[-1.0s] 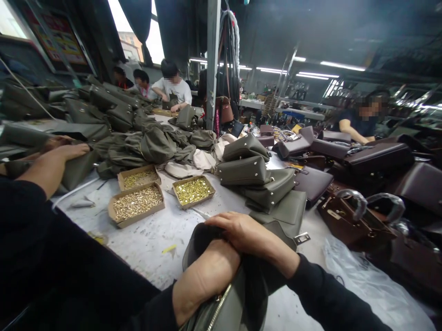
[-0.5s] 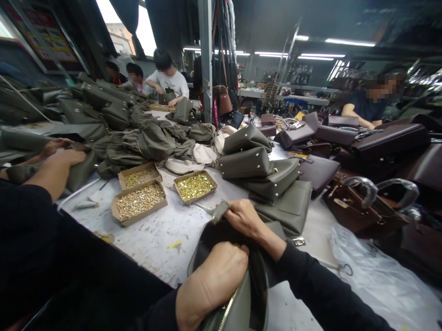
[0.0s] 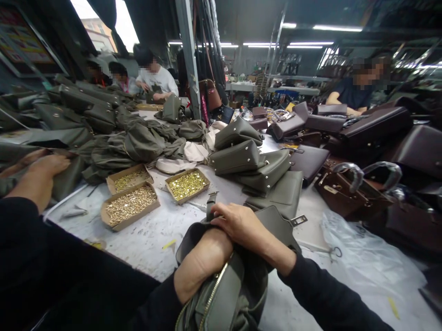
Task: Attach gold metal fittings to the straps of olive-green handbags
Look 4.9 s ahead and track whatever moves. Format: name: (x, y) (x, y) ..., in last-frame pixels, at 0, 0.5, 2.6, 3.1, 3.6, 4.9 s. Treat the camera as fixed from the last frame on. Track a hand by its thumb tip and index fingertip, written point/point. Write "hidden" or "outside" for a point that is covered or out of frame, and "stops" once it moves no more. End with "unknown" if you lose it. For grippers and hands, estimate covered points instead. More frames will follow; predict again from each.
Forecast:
olive-green handbag with zipper and buckle strap: (231, 276) (226, 284) hidden hidden hidden (234, 258)
small gold rivet post: hidden hidden hidden (126, 184) (118, 182) (228, 216)
right hand: (212, 220)/(212, 214) (216, 210)/(217, 209) (126, 191)/(131, 187) (122, 185)/(126, 183) (110, 184)/(120, 184) (230, 223)/(230, 221)

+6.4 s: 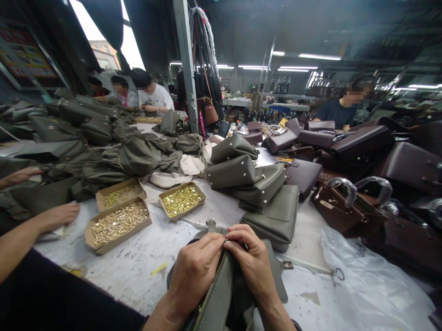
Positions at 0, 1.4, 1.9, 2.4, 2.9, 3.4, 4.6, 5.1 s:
olive-green handbag with zipper and buckle strap: (228, 290) (223, 298) (227, 297) (227, 299) (230, 291) (222, 297) (217, 304) (215, 303)
left hand: (219, 246)/(231, 241) (213, 241)/(210, 236) (216, 242)/(222, 235) (222, 242)/(221, 242) (223, 221)/(211, 230) (220, 225)/(211, 233) (221, 231)/(214, 239) (222, 230)/(216, 237)
right hand: (225, 242)/(228, 239) (240, 234)/(240, 239) (247, 233)/(245, 236) (246, 233)/(244, 236) (232, 213)/(231, 217) (221, 244)/(217, 245) (226, 243)/(219, 244) (226, 242)/(220, 243)

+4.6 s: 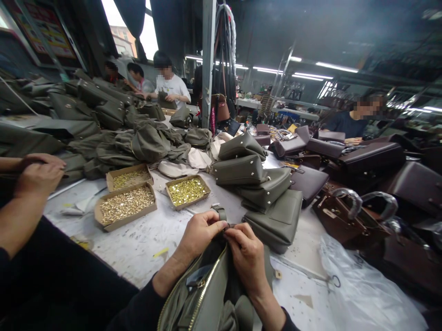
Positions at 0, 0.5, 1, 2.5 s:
olive-green handbag with zipper and buckle strap: (218, 290) (216, 288) (218, 287) (230, 291)
left hand: (227, 223)/(219, 229) (227, 223)/(221, 228) (228, 222)/(221, 229) (225, 235)/(231, 233)
right hand: (230, 235)/(224, 235) (230, 234)/(224, 235) (229, 232)/(228, 235) (240, 236)/(232, 230)

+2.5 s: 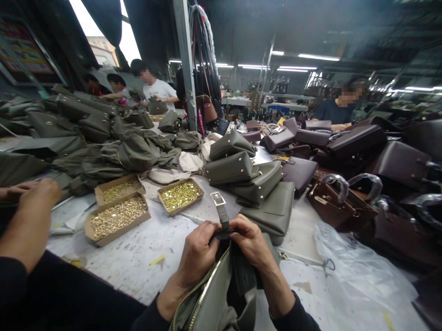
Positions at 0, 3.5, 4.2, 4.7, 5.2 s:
olive-green handbag with zipper and buckle strap: (224, 290) hidden (227, 279) (224, 278) (224, 281)
small gold rivet cap: hidden (156, 204) (211, 228) (208, 230) hidden
right hand: (232, 234)/(223, 229) (148, 205)/(156, 206) (214, 227)/(212, 230) (210, 227)/(208, 232) (207, 232)/(206, 234)

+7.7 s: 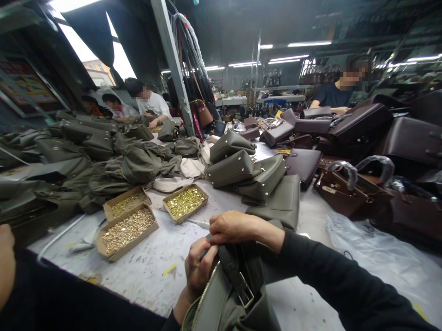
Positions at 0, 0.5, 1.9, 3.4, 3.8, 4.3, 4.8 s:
olive-green handbag with zipper and buckle strap: (235, 288) (234, 291) (217, 283) (206, 269) (203, 269) (210, 261) (209, 263)
left hand: (215, 252)/(218, 247) (213, 250)/(215, 245) (191, 281)/(188, 295) (207, 263)/(209, 275) (225, 242)/(237, 236) (236, 239)/(243, 239) (237, 233)/(234, 240)
right hand: (211, 242)/(218, 242) (207, 233)/(219, 232) (256, 272)/(252, 241) (251, 265)/(246, 239) (252, 231)/(241, 227) (243, 242)/(234, 237) (240, 241)/(231, 239)

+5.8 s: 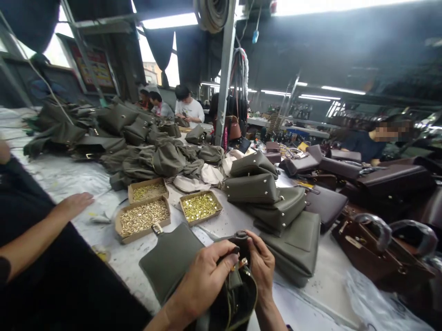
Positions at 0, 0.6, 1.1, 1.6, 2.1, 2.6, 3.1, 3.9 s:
olive-green handbag with zipper and buckle strap: (200, 280) (184, 271) (178, 265) (181, 265) (188, 278) (199, 274) (204, 272) (202, 276)
small gold rivet: hidden hidden hidden (209, 205) (221, 202) (241, 238) (246, 243) (242, 244)
left hand: (237, 253)/(239, 264) (224, 247)/(225, 258) (225, 254)/(225, 266) (228, 249)/(230, 261) (228, 242)/(226, 254) (239, 244)/(238, 253) (241, 245)/(241, 247) (239, 247)/(244, 242)
right hand: (247, 239)/(243, 233) (215, 208)/(215, 209) (204, 212)/(207, 209) (206, 202)/(209, 204) (224, 200)/(224, 200) (247, 239)/(245, 236) (247, 246)/(249, 245) (244, 249)/(244, 246)

